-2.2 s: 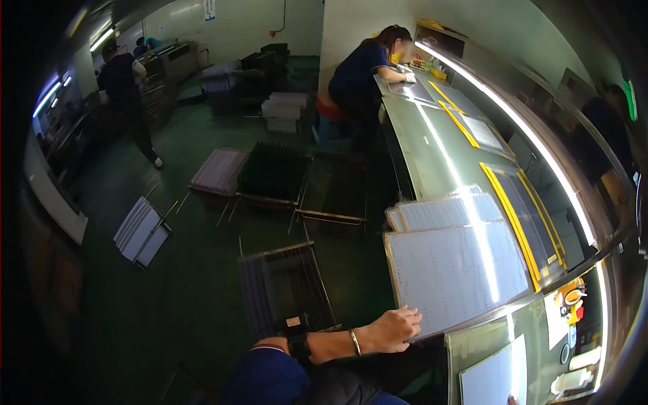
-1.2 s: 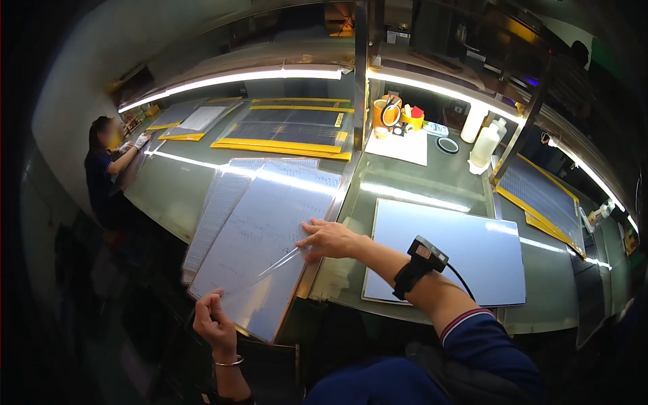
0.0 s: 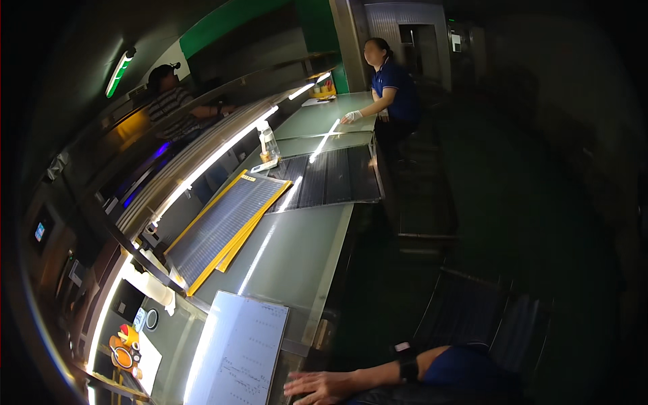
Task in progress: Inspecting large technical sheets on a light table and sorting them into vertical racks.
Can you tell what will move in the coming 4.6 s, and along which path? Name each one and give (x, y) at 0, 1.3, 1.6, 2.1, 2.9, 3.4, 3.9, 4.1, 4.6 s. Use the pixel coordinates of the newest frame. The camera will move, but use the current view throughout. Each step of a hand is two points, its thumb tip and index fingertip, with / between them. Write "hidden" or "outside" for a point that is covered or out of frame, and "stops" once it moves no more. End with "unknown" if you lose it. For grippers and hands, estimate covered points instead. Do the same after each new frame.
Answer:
clear film with sparse black markings: (235, 373) (226, 373) (227, 372) (234, 374) (232, 373) (233, 388) (234, 388) (251, 376) (233, 387)
right hand: (307, 401)/(296, 400) (254, 317)/(255, 308) (253, 316)/(254, 309) (266, 325)/(267, 317) (277, 307)/(278, 303) (280, 300)/(278, 300) stops

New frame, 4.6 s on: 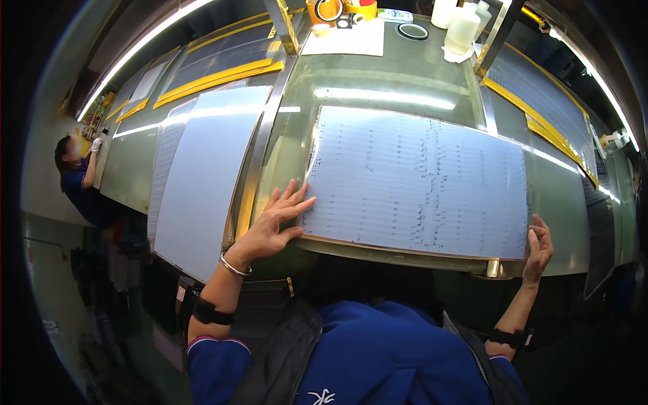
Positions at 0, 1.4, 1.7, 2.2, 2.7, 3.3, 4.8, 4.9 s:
clear film with sparse black markings: (421, 183) (424, 190) (427, 189) (424, 188) (430, 187) (423, 186) (435, 185) (447, 191)
left hand: (299, 234)/(317, 199) (288, 240)/(302, 206) (303, 234)/(308, 202) (343, 133)/(337, 112) (326, 121)/(322, 106) (318, 115)/(316, 115) (283, 206)/(288, 210) (313, 241)/(307, 247)
right hand: (534, 235)/(531, 230) (510, 159)/(510, 148) (508, 164)/(519, 153) (506, 164)/(519, 152) (508, 254)/(530, 220) (489, 249)/(509, 213) (525, 233)/(525, 230) (524, 233)/(525, 229)

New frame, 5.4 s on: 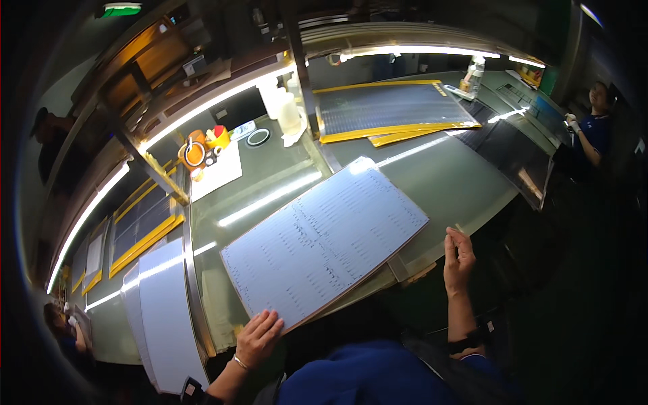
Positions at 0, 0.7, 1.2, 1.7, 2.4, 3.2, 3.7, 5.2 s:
pale blue copper-edged panel: (322, 243) (306, 247) (346, 221) stops
pale blue copper-edged panel: (170, 319) (170, 319) (172, 334) (166, 299) (374, 264) (340, 237) (344, 238) outside
clear film with dense black pattern: hidden hidden hidden (165, 298) (351, 252) (333, 233) (323, 216) hidden
left hand: (278, 334)/(280, 321) (194, 237)/(175, 233) (256, 400)/(219, 380) outside/(129, 404) (340, 371)/(349, 353) (296, 328)/(301, 324) (315, 281)/(308, 277) (216, 218)/(216, 219)
right hand: (451, 237)/(450, 232) (374, 264)/(371, 245) (329, 272)/(328, 250) (281, 329)/(271, 316) (337, 305)/(329, 286) (350, 294)/(333, 285) (334, 279)/(324, 277) outside

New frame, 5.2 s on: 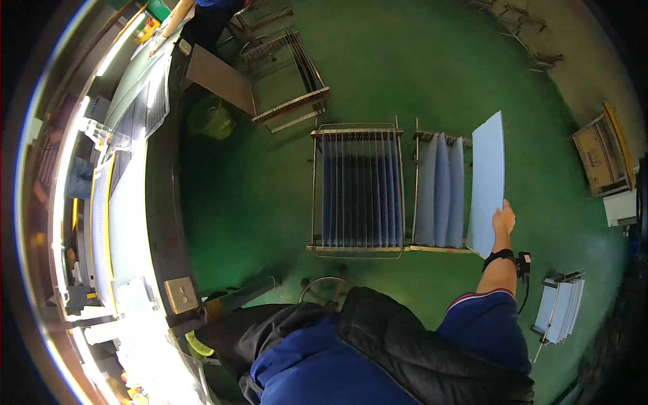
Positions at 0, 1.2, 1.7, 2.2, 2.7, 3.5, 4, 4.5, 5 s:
pale blue copper-edged panel: (487, 184) (462, 192) (462, 192) hidden hidden hidden hidden hidden hidden
clear film with dense black pattern: hidden hidden (159, 366) (170, 360) (168, 374) (175, 365) (169, 365) (188, 345) (171, 354)
right hand: (500, 210)/(503, 199) (478, 183)/(490, 177) (208, 297)/(213, 292) (184, 291)/(192, 286) (137, 276)/(138, 273) (139, 262)/(139, 260) (123, 289)/(121, 273) (128, 283)/(127, 283) (133, 287)/(127, 282)

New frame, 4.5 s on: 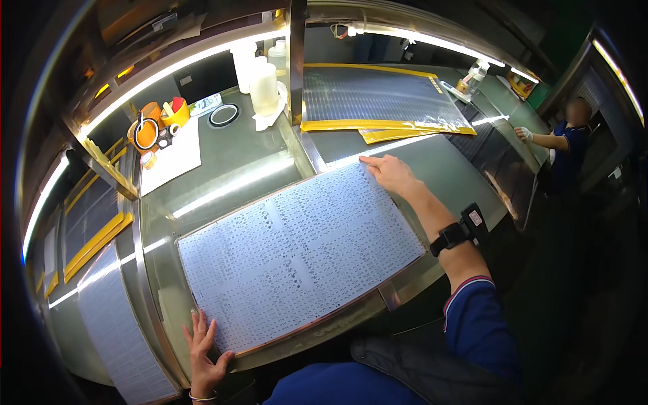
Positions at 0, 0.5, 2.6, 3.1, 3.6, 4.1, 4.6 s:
pale blue copper-edged panel: (296, 255) (296, 255) (296, 255) (296, 255) (319, 290) (243, 299) hidden
clear film with dense black pattern: (296, 255) (298, 253) (282, 234) (299, 238) (311, 282) (242, 289) hidden
right hand: (370, 167)/(363, 158) (361, 171)/(362, 156) (342, 180)/(357, 158) (382, 239)/(390, 209) (412, 245)/(404, 232) (443, 221)/(438, 210) (451, 225)/(448, 214)

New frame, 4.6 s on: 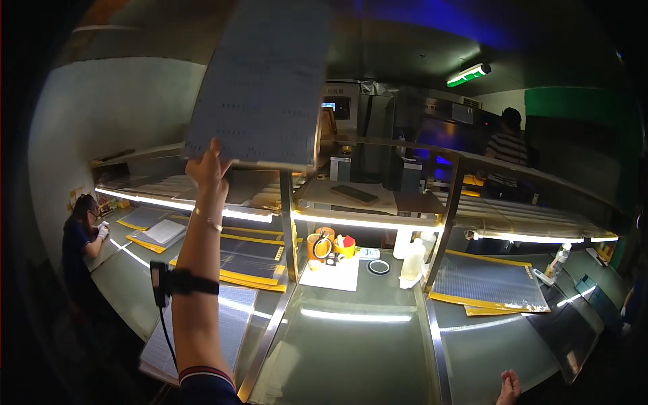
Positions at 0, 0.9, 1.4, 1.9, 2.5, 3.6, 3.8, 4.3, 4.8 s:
pale blue copper-edged panel: hidden hidden outside outside outside (158, 343) (309, 344) (447, 375) (412, 367)
left hand: (217, 140)/(213, 140) (214, 404)/(203, 389) outside outside outside (188, 394)/(186, 384) (285, 384)/(280, 386) outside (265, 381)/(255, 369)
right hand: (508, 380)/(508, 373) (497, 374)/(496, 370) (497, 360)/(495, 356) (453, 345)/(452, 338) (403, 341)/(403, 331) (461, 381)/(472, 371) outside/(395, 397) outside (473, 404)/(475, 395)

